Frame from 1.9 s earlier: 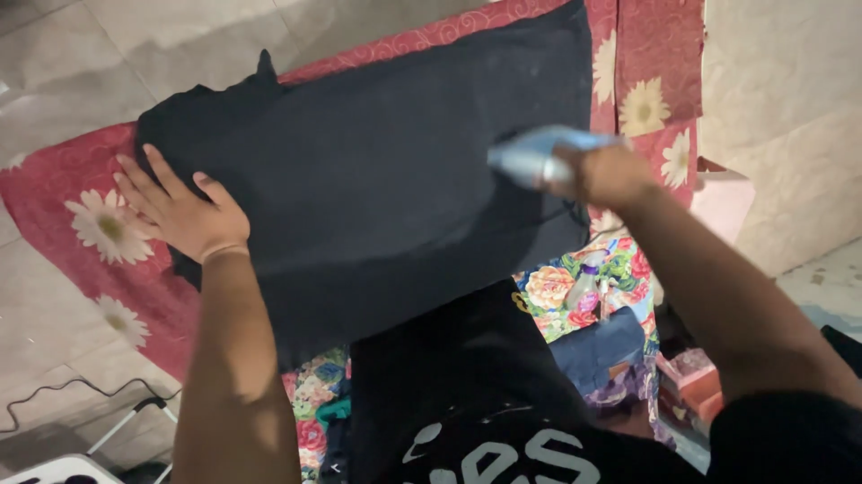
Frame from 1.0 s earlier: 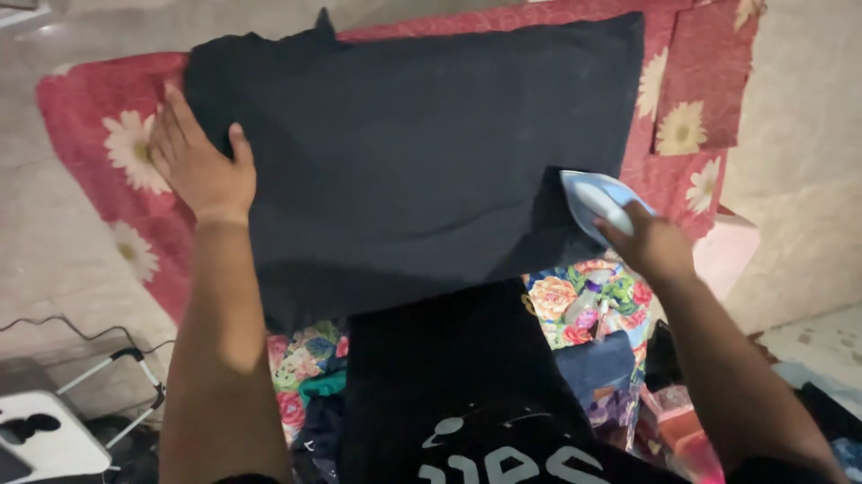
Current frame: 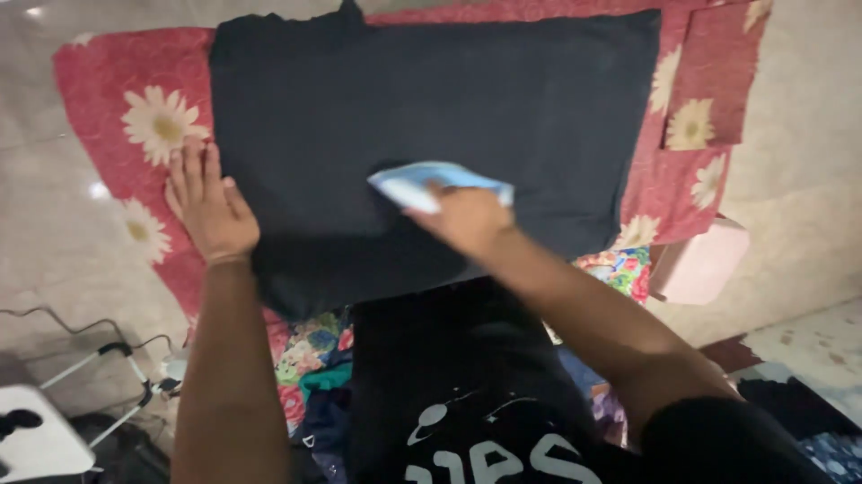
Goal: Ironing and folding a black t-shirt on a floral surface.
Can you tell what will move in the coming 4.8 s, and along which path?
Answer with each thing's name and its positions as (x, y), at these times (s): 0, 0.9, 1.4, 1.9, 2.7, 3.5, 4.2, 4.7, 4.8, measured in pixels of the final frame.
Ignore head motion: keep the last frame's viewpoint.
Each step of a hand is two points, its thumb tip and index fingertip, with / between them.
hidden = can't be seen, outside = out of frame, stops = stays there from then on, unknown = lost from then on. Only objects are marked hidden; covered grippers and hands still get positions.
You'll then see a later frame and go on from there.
blue and white iron: (442, 188) (577, 153) (485, 210) (613, 172) (470, 220) (577, 84) (528, 178) (545, 162) (534, 158)
left hand: (229, 178)/(211, 142) (209, 174)/(190, 145) (319, 127)/(287, 77) (305, 172)/(288, 138) (283, 267)/(262, 266) (422, 209)/(391, 179) (333, 167)/(295, 132) (338, 154)/(307, 116) (383, 130)/(365, 91)
right hand: (412, 214)/(431, 186) (562, 162)/(593, 150) (461, 252)/(450, 224) (595, 184)/(618, 165) (443, 244)/(458, 220) (568, 74)/(600, 63) (496, 197)/(512, 181) (515, 182)/(538, 160) (504, 174)/(526, 158)

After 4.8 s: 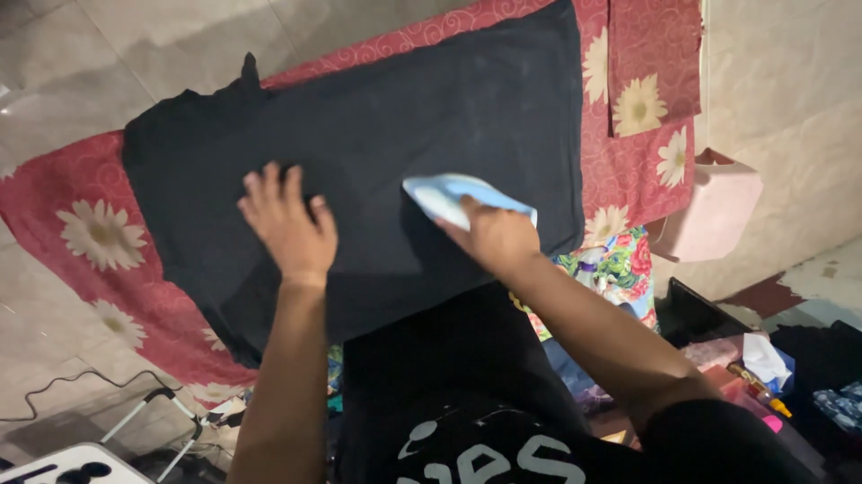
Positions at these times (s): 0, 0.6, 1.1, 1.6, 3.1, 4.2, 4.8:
blue and white iron: (467, 203) (477, 178) (459, 119) (540, 111) (664, 48) stops
black t-shirt: (370, 188) (370, 188) (370, 188) (370, 188) (370, 188) (382, 239) (379, 249)
left hand: (319, 200)/(293, 168) (313, 164)/(291, 125) (303, 167)/(286, 128) (299, 167)/(281, 128) (199, 166)/(145, 167) (225, 294)/(203, 275) (197, 255)/(169, 241)
right hand: (442, 222)/(465, 199) (451, 213)/(464, 180) (449, 141)/(470, 104) (531, 92)/(569, 90) (589, 116)/(608, 96) (567, 202)/(561, 187) (562, 147)/(570, 117)

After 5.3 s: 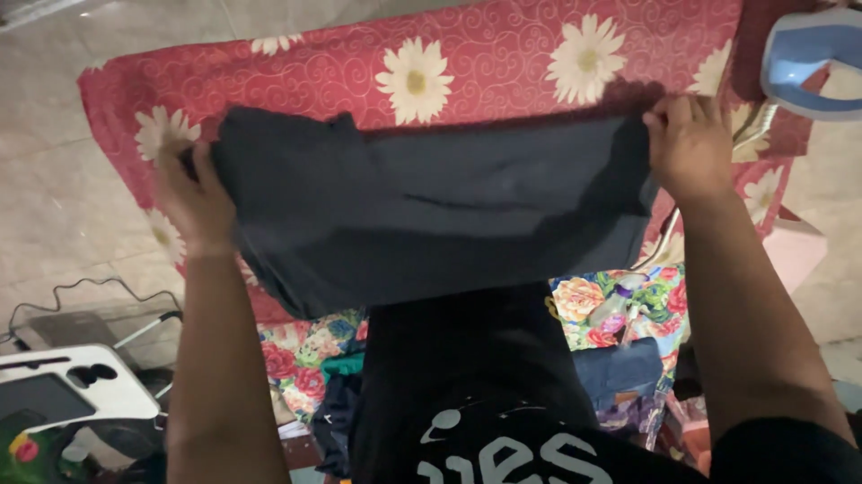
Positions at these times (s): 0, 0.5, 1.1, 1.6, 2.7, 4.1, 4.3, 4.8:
blue and white iron: (819, 65) (819, 65) (819, 65) (819, 65) (819, 65) (819, 65) (819, 65) outside
black t-shirt: (431, 208) (423, 188) (451, 183) (435, 190) (415, 165) stops
left hand: (197, 148)/(190, 144) (164, 93)/(146, 87) (217, 68)/(186, 65) (204, 75)/(143, 33) (232, 120)/(183, 85) (278, 109)/(236, 61) (273, 102)/(227, 55) (291, 82)/(249, 36)
right hand: (652, 119)/(664, 120) (619, 85)/(648, 55) (442, 131)/(444, 104) (321, 63)/(334, 44) (593, 106)/(647, 57) (582, 91)/(639, 34) (598, 65)/(662, 7) outside

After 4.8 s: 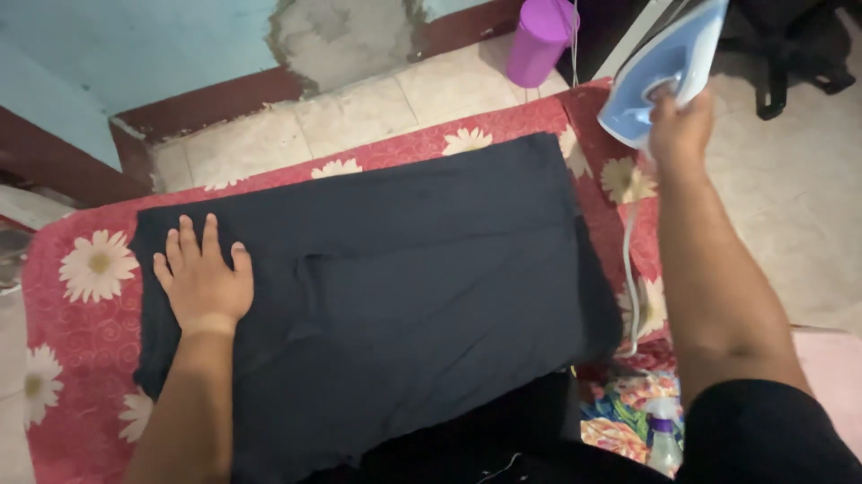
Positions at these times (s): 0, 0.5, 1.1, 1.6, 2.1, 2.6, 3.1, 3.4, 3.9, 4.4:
blue and white iron: (664, 75) (486, 206) (477, 183) (400, 248) (399, 191) (408, 211) (388, 230) (271, 257) (129, 261) (345, 232)
left hand: (237, 247)/(206, 216) (369, 205)/(347, 171) (364, 210)/(336, 171) (274, 211)/(256, 187) (244, 215)/(236, 188) (238, 211)/(240, 190) (235, 209)/(231, 187) (160, 257)/(138, 234) (106, 281)/(87, 252) (101, 280)/(82, 250)
right hand: (663, 88)/(671, 82) (464, 196)/(490, 165) (449, 169)/(473, 136) (391, 233)/(415, 201) (386, 172)/(417, 140) (389, 195)/(416, 155) (365, 220)/(390, 180) (249, 251)/(272, 207) (112, 259)/(140, 216) (339, 218)/(373, 176)

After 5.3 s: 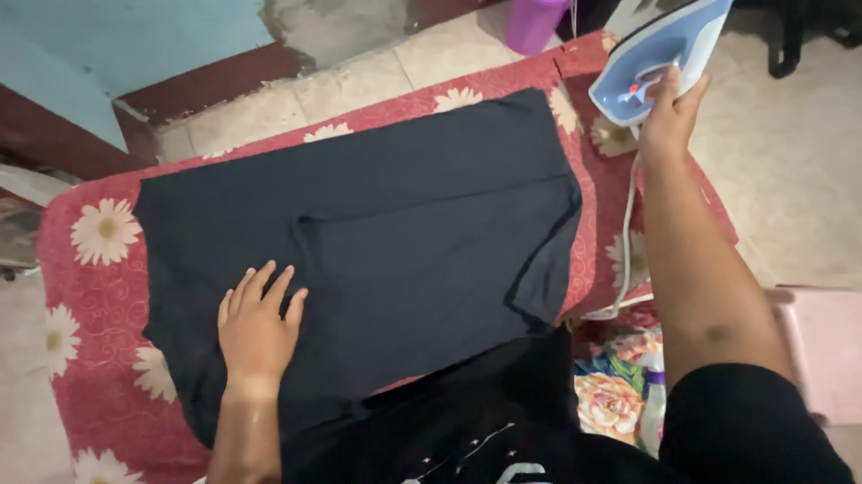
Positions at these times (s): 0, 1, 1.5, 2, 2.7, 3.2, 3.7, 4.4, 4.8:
blue and white iron: (660, 65) (631, 83) (618, 92) stops
small clear spray bottle: hidden (727, 427) (730, 425) (763, 306) (276, 296) (281, 290) (287, 295) (295, 303) (288, 296)
right hand: (672, 69)/(675, 66) (708, 417)/(741, 421) (716, 415)/(719, 401) (749, 300)/(734, 308) (201, 275)/(252, 298) (204, 294)/(258, 302) (205, 295)/(259, 303) (227, 285)/(262, 300) (215, 261)/(250, 274)

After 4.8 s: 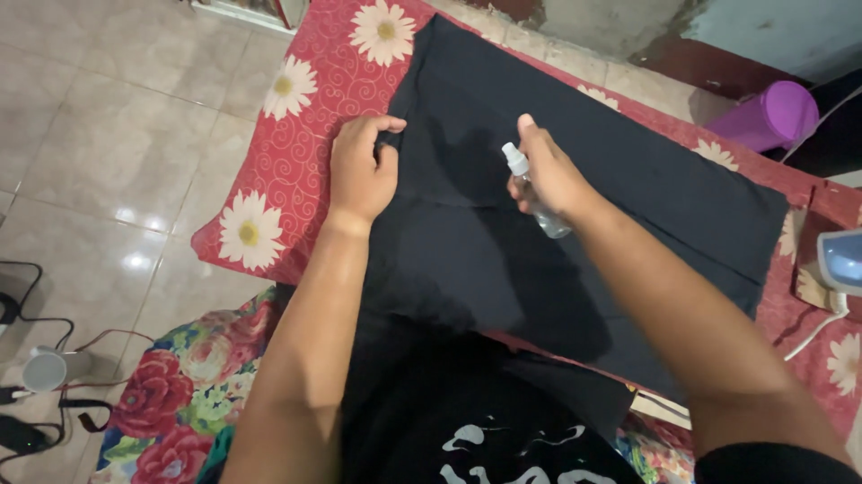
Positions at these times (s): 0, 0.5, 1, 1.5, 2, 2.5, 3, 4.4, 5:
blue and white iron: (842, 261) (842, 261) (842, 261) (842, 261) (842, 261) (842, 261) (842, 261) hidden (508, 172)
small clear spray bottle: (536, 192) (478, 187) (480, 192) (519, 210) (557, 228) (596, 245) outside hidden hidden
left hand: (384, 146)/(399, 124) (464, 166)/(493, 171) (456, 171)/(495, 175) (460, 174)/(491, 160) (441, 187)/(480, 172) (507, 228)/(498, 209) (446, 211)/(422, 201) (443, 208)/(425, 196) (423, 200)/(412, 200)
right hand: (529, 124)/(519, 153) (517, 152)/(475, 172) (506, 146)/(476, 181) (498, 142)/(473, 185) (479, 147)/(464, 192) (650, 196)/(597, 202) outside unknown

